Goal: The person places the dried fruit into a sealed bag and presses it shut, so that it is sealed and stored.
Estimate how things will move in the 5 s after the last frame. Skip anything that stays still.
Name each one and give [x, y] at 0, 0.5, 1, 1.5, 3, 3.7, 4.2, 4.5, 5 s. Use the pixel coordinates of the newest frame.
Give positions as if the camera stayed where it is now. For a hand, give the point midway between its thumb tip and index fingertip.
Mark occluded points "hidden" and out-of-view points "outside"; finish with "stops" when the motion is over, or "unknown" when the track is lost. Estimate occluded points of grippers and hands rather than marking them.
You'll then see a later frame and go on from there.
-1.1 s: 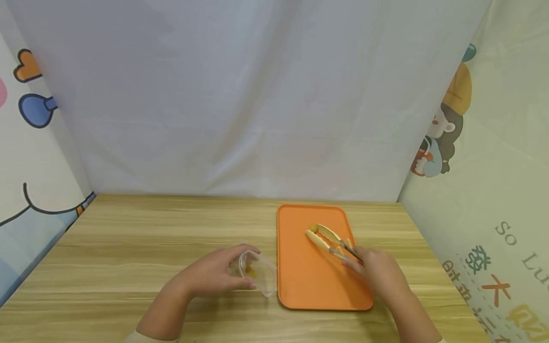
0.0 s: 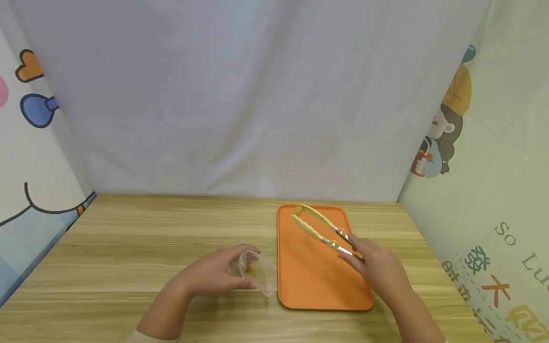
metal tongs with cream tips: [338, 240] [329, 233] [326, 238] [324, 244] [320, 247] [345, 222] [367, 214] [382, 223] [401, 260]
clear zip bag of dried fruit: [256, 275] [255, 272] [253, 268] [254, 267] [251, 268] [251, 264] stops
yellow-brown piece of dried fruit: [298, 210] [289, 201] [278, 212] [272, 223] hidden hidden hidden hidden hidden
right hand: [336, 243] [333, 238] [331, 243] [330, 249] [325, 249] [346, 229] [363, 222] [378, 233] [398, 262]

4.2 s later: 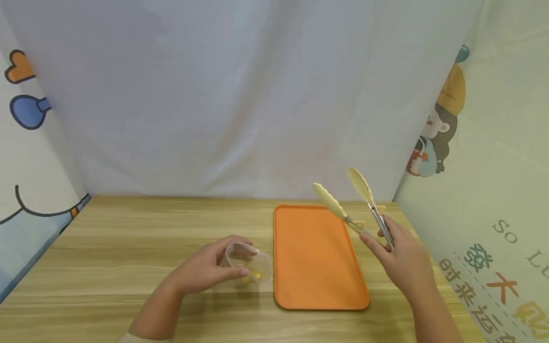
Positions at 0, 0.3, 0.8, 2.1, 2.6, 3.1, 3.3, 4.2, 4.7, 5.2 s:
metal tongs with cream tips: [365, 217] [380, 225] [399, 261] [399, 287] [393, 283] stops
clear zip bag of dried fruit: [249, 270] [248, 269] [249, 270] [250, 273] [249, 273] [252, 284] [252, 284] [252, 281] [276, 269] [282, 268]
left hand: [249, 253] [249, 253] [250, 253] [250, 256] [248, 255] [254, 260] [255, 261] [250, 256] [260, 273] [261, 278]
right hand: [361, 225] [375, 235] [395, 263] [390, 279] [332, 251] [272, 271] [270, 273] [276, 263] [299, 244] [309, 236]

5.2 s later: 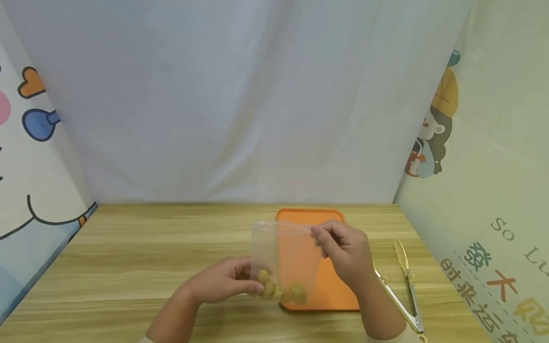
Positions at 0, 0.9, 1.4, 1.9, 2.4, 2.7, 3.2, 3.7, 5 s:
clear zip bag of dried fruit: [284, 264] [283, 262] [270, 265] [250, 271] [251, 269] [250, 275] stops
left hand: [264, 274] [253, 241] [241, 243] [224, 245] [224, 248] [223, 249] [225, 247] [228, 250] [232, 252]
right hand: [309, 233] [298, 239] [294, 244] [280, 249] [279, 250] [278, 252] [273, 253] stops

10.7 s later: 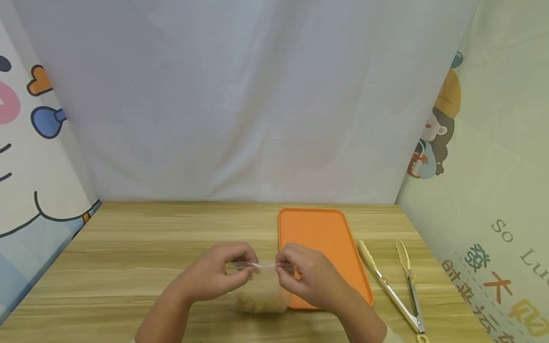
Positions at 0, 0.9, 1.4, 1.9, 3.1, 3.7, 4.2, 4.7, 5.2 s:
left hand: [251, 265] [256, 265] [255, 266] [257, 266] [260, 267] [262, 268] [262, 268] [262, 270] [255, 266]

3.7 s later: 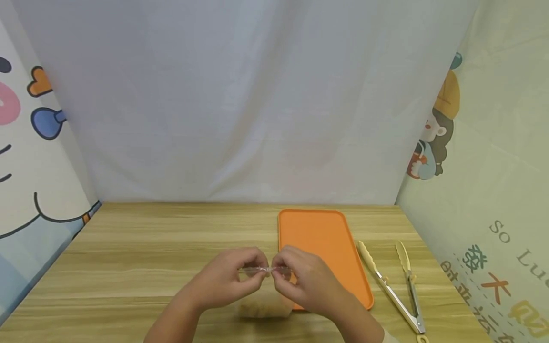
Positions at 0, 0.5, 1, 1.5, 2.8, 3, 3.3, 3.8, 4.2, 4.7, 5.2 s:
clear zip bag of dried fruit: [265, 293] [265, 294] [265, 295] [264, 292] [262, 290] [262, 288] [261, 286] [260, 285] [257, 280] [254, 286] [257, 297]
left hand: [263, 269] [263, 268] [263, 270] [256, 267] [243, 261] [240, 260] [236, 258] [234, 256] [231, 251] [229, 253] [231, 258]
right hand: [271, 266] [269, 267] [271, 267] [276, 265] [282, 259] [284, 258] [289, 255] [290, 252] [289, 249] [286, 254] [284, 256]

